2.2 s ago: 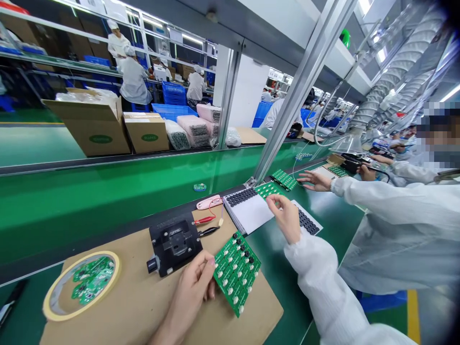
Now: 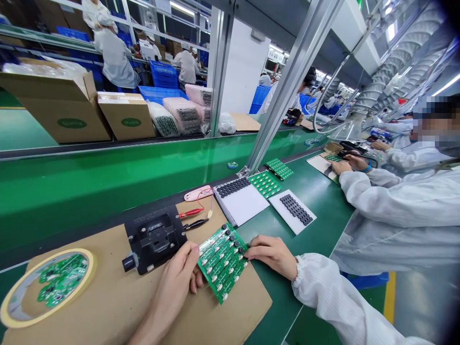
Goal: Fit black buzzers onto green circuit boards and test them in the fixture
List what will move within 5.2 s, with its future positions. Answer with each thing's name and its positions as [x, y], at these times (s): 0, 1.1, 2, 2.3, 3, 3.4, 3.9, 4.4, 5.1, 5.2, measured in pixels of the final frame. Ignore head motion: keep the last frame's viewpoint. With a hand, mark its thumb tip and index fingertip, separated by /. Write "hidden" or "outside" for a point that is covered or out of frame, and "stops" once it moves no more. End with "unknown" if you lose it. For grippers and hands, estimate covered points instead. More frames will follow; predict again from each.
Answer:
green circuit board panel: [223, 262] [219, 267] outside [144, 343] stops
small blue display module: [232, 165] hidden [128, 276] [119, 273] [112, 259] [107, 259] [101, 260] [171, 175] [159, 151] [159, 151]
small blue display module: hidden hidden hidden hidden hidden hidden hidden hidden [133, 187] [131, 205]
left hand: [203, 245]/[200, 265] [201, 256]/[200, 272] [149, 322]/[150, 323] [117, 256]/[119, 243] [139, 232]/[141, 226] stops

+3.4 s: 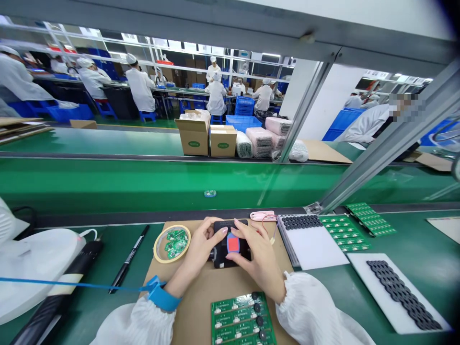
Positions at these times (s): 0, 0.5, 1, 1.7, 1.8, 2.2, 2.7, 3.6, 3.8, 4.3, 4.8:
small blue display module: [233, 244] [231, 243] [250, 190] [267, 179] stops
small blue display module: [210, 193] [210, 193] [210, 193] [245, 204] [244, 216] [234, 240] [231, 244] [229, 243] [231, 242] [233, 243] [230, 247]
right hand: [228, 252]/[234, 220] [227, 253]/[229, 225] [250, 189]/[252, 188] [238, 202]/[243, 204] [236, 212]/[242, 213] [226, 252]/[228, 234] [230, 256]/[230, 243] [228, 254]/[235, 221] [228, 254]/[236, 220] [230, 252]/[237, 218] [230, 251]/[226, 227]

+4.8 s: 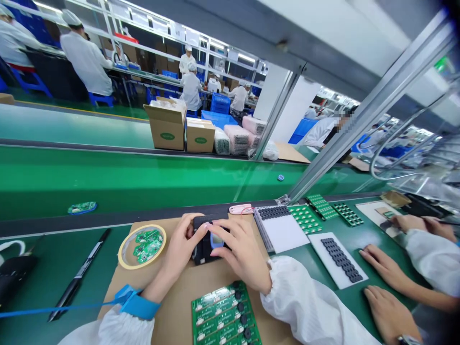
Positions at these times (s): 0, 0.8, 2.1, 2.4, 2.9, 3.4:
small blue display module: [217, 238] [248, 180] stops
small blue display module: [82, 207] hidden [215, 236] stops
left hand: [206, 223]/[206, 217] [148, 199]/[151, 193] [202, 208]/[202, 208] [208, 219]/[206, 220] [213, 224]/[208, 224] [212, 223]/[208, 223]
right hand: [213, 246]/[208, 222] [242, 213]/[236, 207] [214, 245]/[212, 228] [213, 255]/[210, 234] [210, 249]/[226, 212] [210, 250]/[226, 210]

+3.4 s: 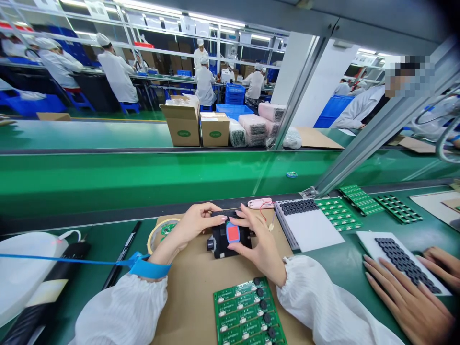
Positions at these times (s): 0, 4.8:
green circuit board panel: [246, 314] [237, 301]
small blue display module: [233, 233] [298, 187]
left hand: [228, 217]/[225, 218] outside/[248, 317]
right hand: [228, 244]/[242, 204] [259, 266]/[255, 266]

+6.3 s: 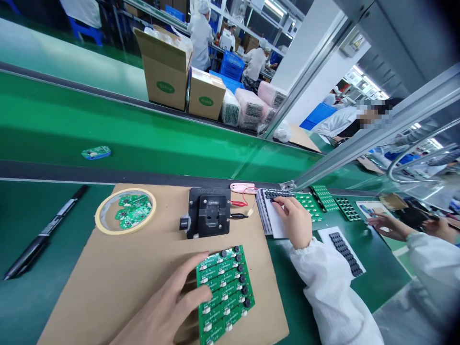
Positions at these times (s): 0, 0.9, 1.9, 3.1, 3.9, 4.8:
small round black buzzer: [273, 198] [228, 260] [224, 262] stops
right hand: [277, 199]/[275, 200] [235, 259]/[231, 258] [232, 260]/[225, 261] [229, 261]/[227, 262] stops

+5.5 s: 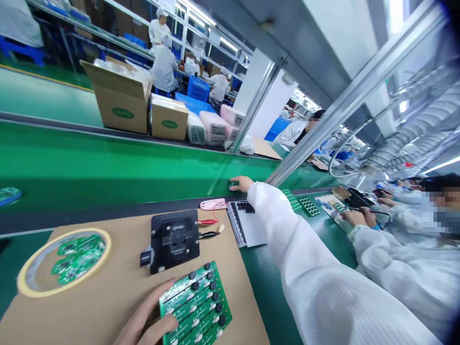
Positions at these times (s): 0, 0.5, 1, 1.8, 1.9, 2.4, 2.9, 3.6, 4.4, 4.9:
green circuit board panel: [192, 326] [189, 325] outside outside outside outside outside outside outside outside
small blue display module: [234, 183] [238, 269] [236, 277] [232, 288] stops
small blue display module: [9, 196] [9, 196] [9, 196] [9, 196] [9, 196] [9, 196] [9, 196] [193, 186] [220, 283] [220, 283]
small round black buzzer: hidden hidden hidden [176, 340] [179, 338] [186, 330] [182, 333] hidden hidden hidden
right hand: [229, 183]/[230, 180] [238, 271]/[229, 255] [217, 320]/[203, 315] [181, 342]/[180, 339] [183, 341]/[183, 337] [189, 334]/[189, 335] [180, 334]/[189, 340] [185, 190]/[183, 187] [252, 211]/[251, 214] [254, 214]/[253, 215]

